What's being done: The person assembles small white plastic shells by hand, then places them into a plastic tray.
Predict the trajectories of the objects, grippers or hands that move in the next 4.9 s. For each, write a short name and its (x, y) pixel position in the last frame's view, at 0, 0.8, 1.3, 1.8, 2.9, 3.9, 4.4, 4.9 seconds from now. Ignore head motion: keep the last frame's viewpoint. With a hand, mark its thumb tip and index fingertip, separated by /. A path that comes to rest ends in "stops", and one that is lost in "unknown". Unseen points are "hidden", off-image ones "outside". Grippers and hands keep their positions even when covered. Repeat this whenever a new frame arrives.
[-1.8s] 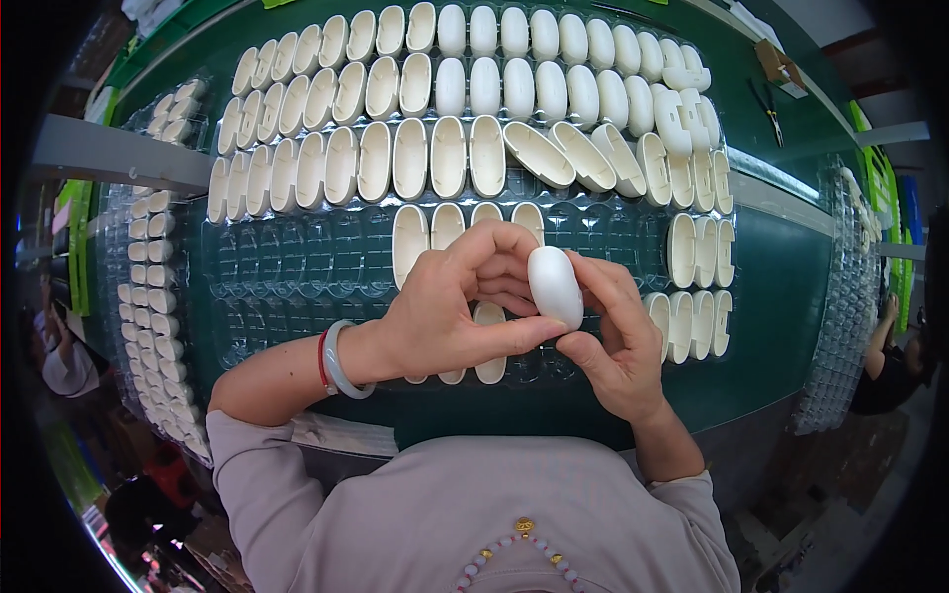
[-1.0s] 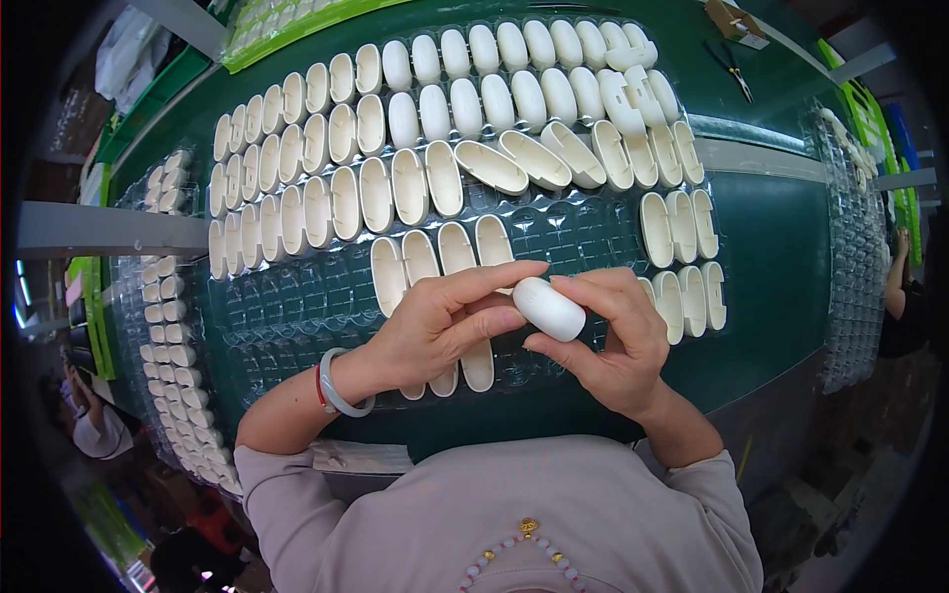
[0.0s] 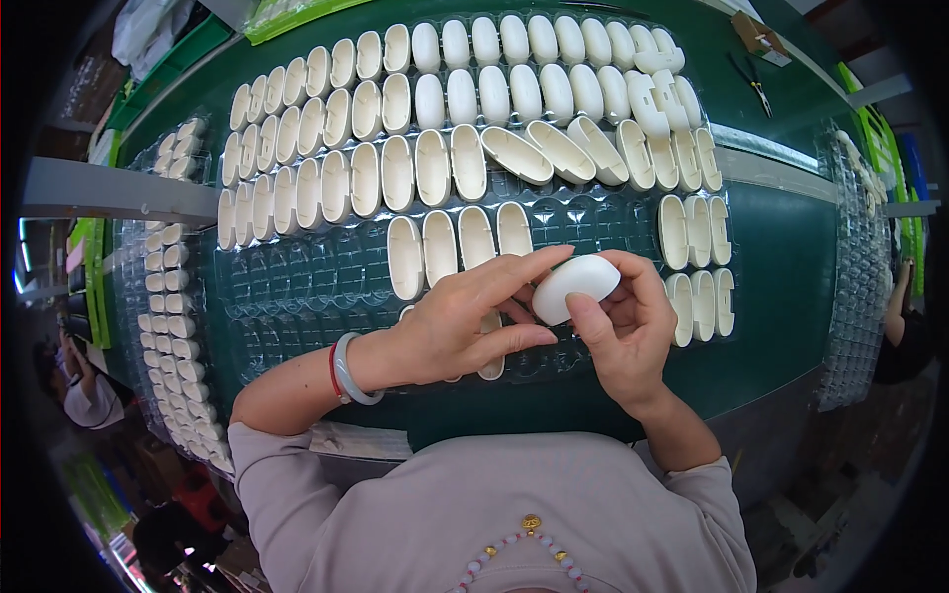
white oval plastic shell: (575, 288) (552, 295) (560, 304) (568, 298) (556, 317) (542, 325) (563, 322) (563, 299)
left hand: (548, 339)/(570, 250) (541, 343)/(559, 266) (538, 347)/(566, 275) (541, 340)/(548, 257) (531, 337)/(576, 271) (512, 344)/(586, 264) (531, 313)/(563, 263) (541, 331)/(557, 304)
right hand: (571, 299)/(591, 260) (582, 271)/(524, 315) (592, 265)/(539, 278) (568, 328)/(575, 254) (521, 342)/(579, 303) (533, 345)/(557, 309) (529, 336)/(569, 302) (539, 319)/(572, 266)

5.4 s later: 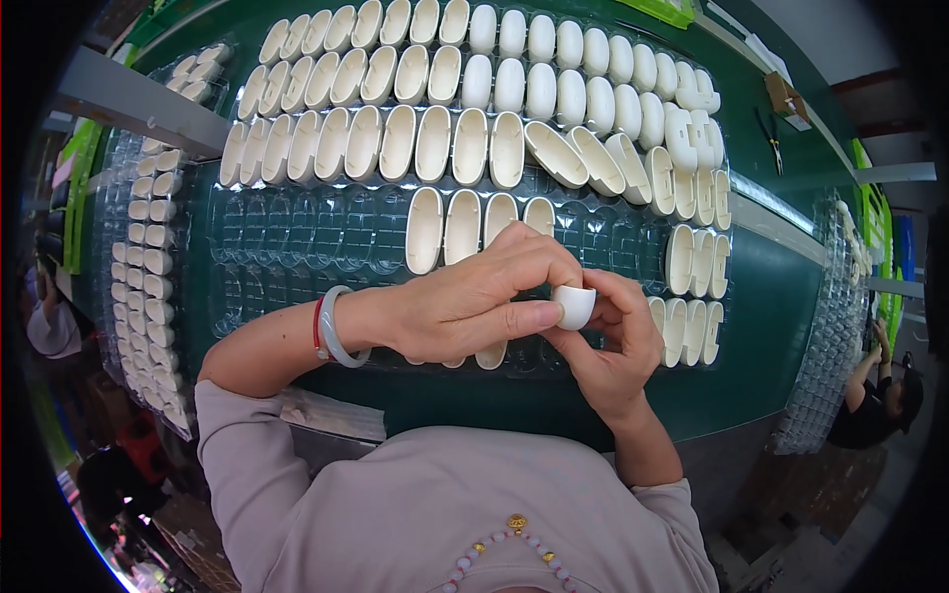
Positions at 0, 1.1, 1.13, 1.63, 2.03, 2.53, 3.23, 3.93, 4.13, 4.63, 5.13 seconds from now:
white oval plastic shell: (574, 305) (569, 303) (569, 304) (552, 308) (557, 309) (554, 320) (548, 319) stops
left hand: (547, 322)/(565, 312) (550, 325)/(572, 302) (551, 324)/(572, 304) (554, 264)/(548, 303) (553, 266)/(559, 304) (543, 298)/(550, 322) (538, 357)/(548, 330) (558, 354)/(556, 311) (548, 352)/(552, 313) stops
right hand: (545, 322)/(583, 275) (542, 322)/(582, 287) (542, 321)/(582, 287) (520, 331)/(558, 295) (520, 336)/(562, 301) (515, 341)/(554, 307) (521, 337)/(552, 305) (582, 316)/(549, 270) (563, 321)/(538, 271) (584, 305)/(536, 293) (580, 304)/(533, 300)

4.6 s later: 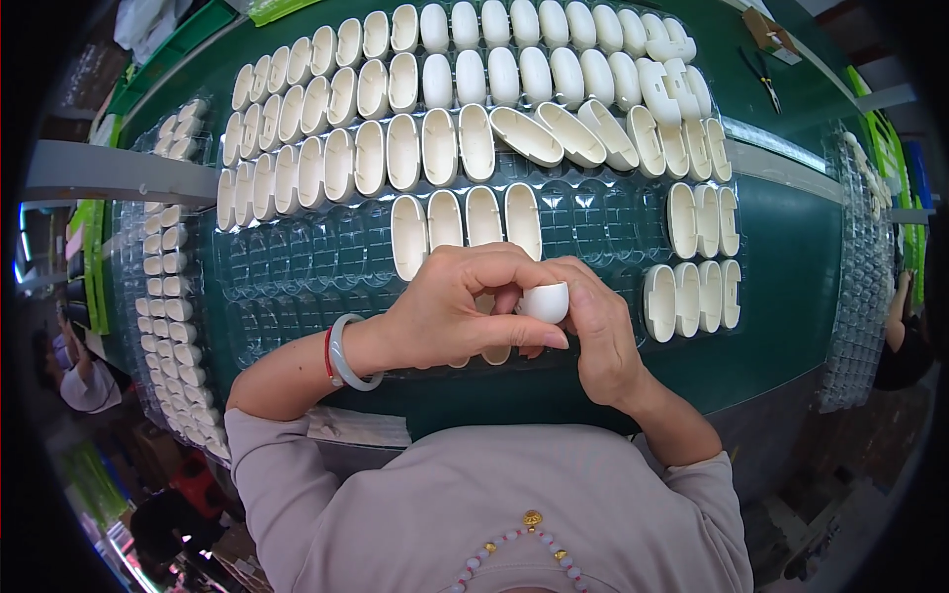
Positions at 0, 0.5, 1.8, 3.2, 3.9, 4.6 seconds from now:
white oval plastic shell: (544, 302) (545, 300) (548, 311) (564, 290) stops
left hand: (546, 346)/(552, 305) (544, 346)/(551, 303) (551, 359)/(564, 310) (543, 324)/(564, 287) (542, 318)/(567, 288) (544, 312)/(565, 278)
right hand: (579, 287)/(531, 281) (574, 286)/(529, 289) (582, 284)/(537, 310) (547, 333)/(546, 239) (535, 324)/(554, 239) (529, 321)/(550, 255)

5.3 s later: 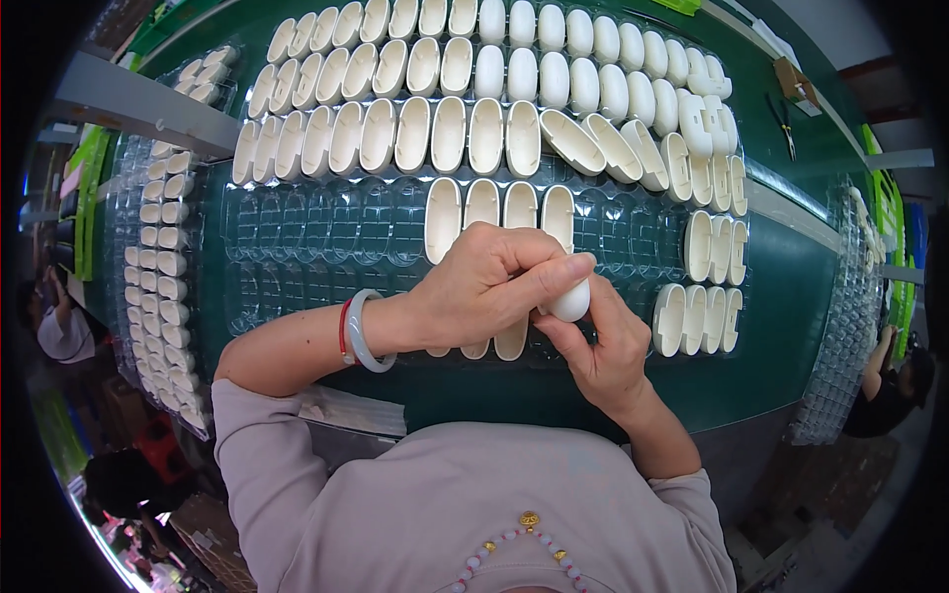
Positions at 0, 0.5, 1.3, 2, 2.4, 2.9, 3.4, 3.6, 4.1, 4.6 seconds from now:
white oval plastic shell: (568, 298) (578, 295) (651, 257) (617, 278) (611, 268) (601, 254) (851, 272) (856, 250) hidden hidden
white oval plastic shell: (443, 219) (443, 219) (443, 219) (443, 219) (443, 219) (443, 219) (443, 219) (443, 219) (444, 224) (546, 261)
left hand: (578, 263)/(556, 304) (578, 245)/(582, 297) (530, 192)/(563, 229) (575, 299)/(595, 266) (583, 294)/(582, 266) (557, 275)/(568, 235) (500, 188)/(511, 170) (455, 167)/(458, 144) (444, 207)/(410, 203) (532, 239)/(543, 250)
right hand: (535, 323)/(559, 273) (552, 320)/(564, 269) (663, 251)/(628, 231) (635, 268)/(583, 260) (623, 269)/(579, 261) (628, 265)/(590, 247) (853, 281)/(848, 281) (847, 265)/(846, 269) (834, 250)/(831, 233) (567, 370)/(645, 233)

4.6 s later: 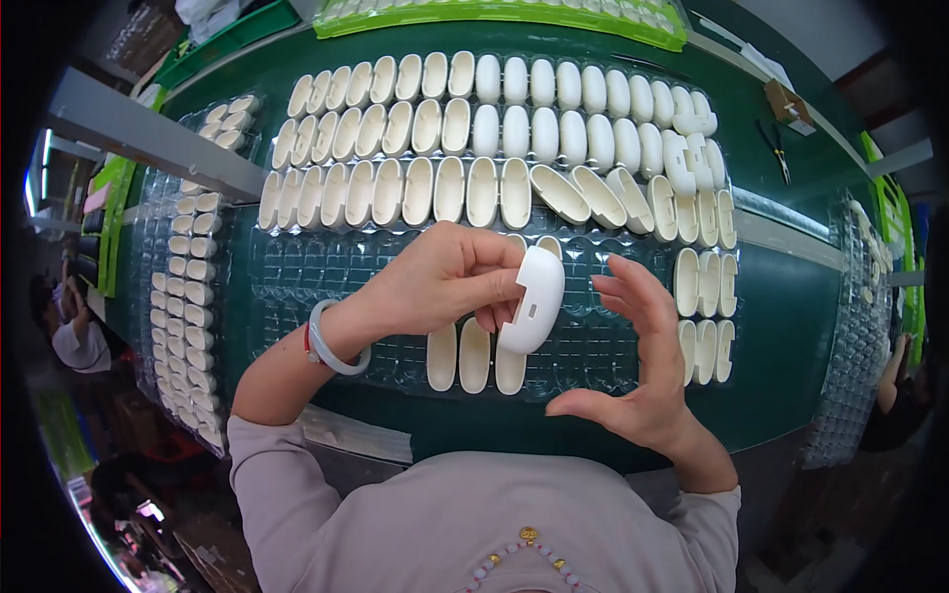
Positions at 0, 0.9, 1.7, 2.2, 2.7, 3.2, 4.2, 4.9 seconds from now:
white oval plastic shell: (532, 299) (577, 308) (588, 307) (590, 312) (581, 309) (582, 303) (593, 304) (592, 303)
left hand: (521, 280)/(532, 290) (547, 310)/(566, 281) (563, 329)/(575, 304) (566, 346)/(579, 310) (569, 345)/(582, 306) (573, 334)/(577, 290) (581, 336)/(584, 290) (566, 338)/(559, 308)
right hand: (553, 399)/(620, 271) (578, 332)/(601, 301) (576, 331)/(607, 298) (573, 332)/(601, 290) (607, 295)/(564, 271) (601, 295)/(555, 282) (612, 294)/(563, 279) (606, 317)/(608, 257)

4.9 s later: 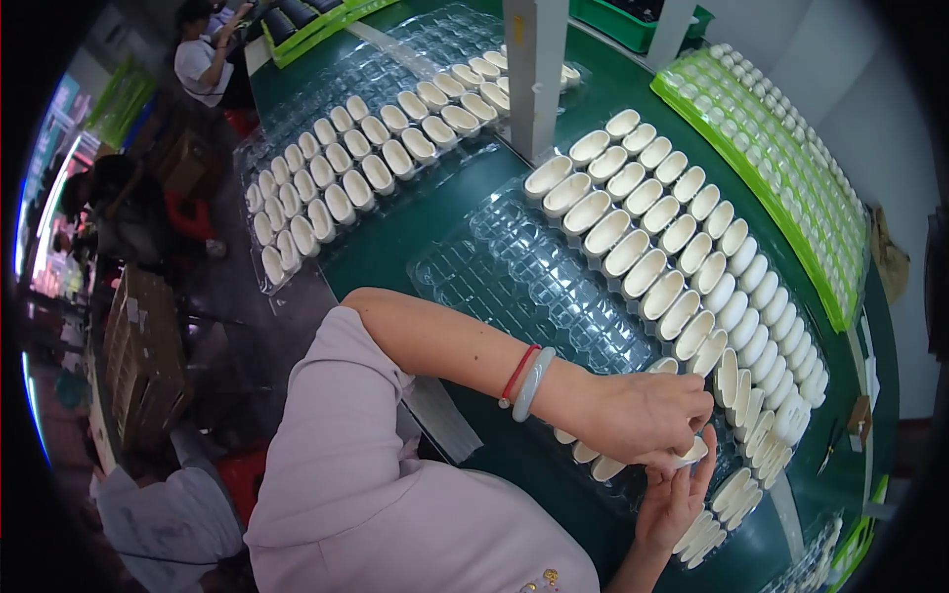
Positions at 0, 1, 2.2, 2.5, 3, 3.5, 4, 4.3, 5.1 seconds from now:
white oval plastic shell: (688, 452) (349, 84) hidden hidden hidden hidden hidden hidden hidden
white oval plastic shell: (611, 466) (611, 444) (676, 460) (671, 455) (665, 460) (388, 71) (353, 78) (363, 75) hidden
white oval plastic shell: (587, 451) (587, 451) (587, 451) (587, 451) (587, 451) (587, 451) (587, 451) (609, 427) (682, 458)
left hand: (672, 465)/(683, 443) (365, 77)/(343, 87) (637, 485)/(683, 448) (635, 483)/(675, 445) (632, 481)/(667, 449) (378, 83)/(393, 79) (350, 83)/(366, 78) (353, 82)/(371, 72) (624, 479)/(680, 441)
right hand: (683, 466)/(704, 428) (622, 470)/(637, 448) (654, 481)/(672, 460) (642, 476)/(669, 453) (646, 483)/(668, 459) (661, 464)/(658, 455) (635, 466)/(640, 453) (594, 472)/(600, 446) (663, 475)/(664, 459)

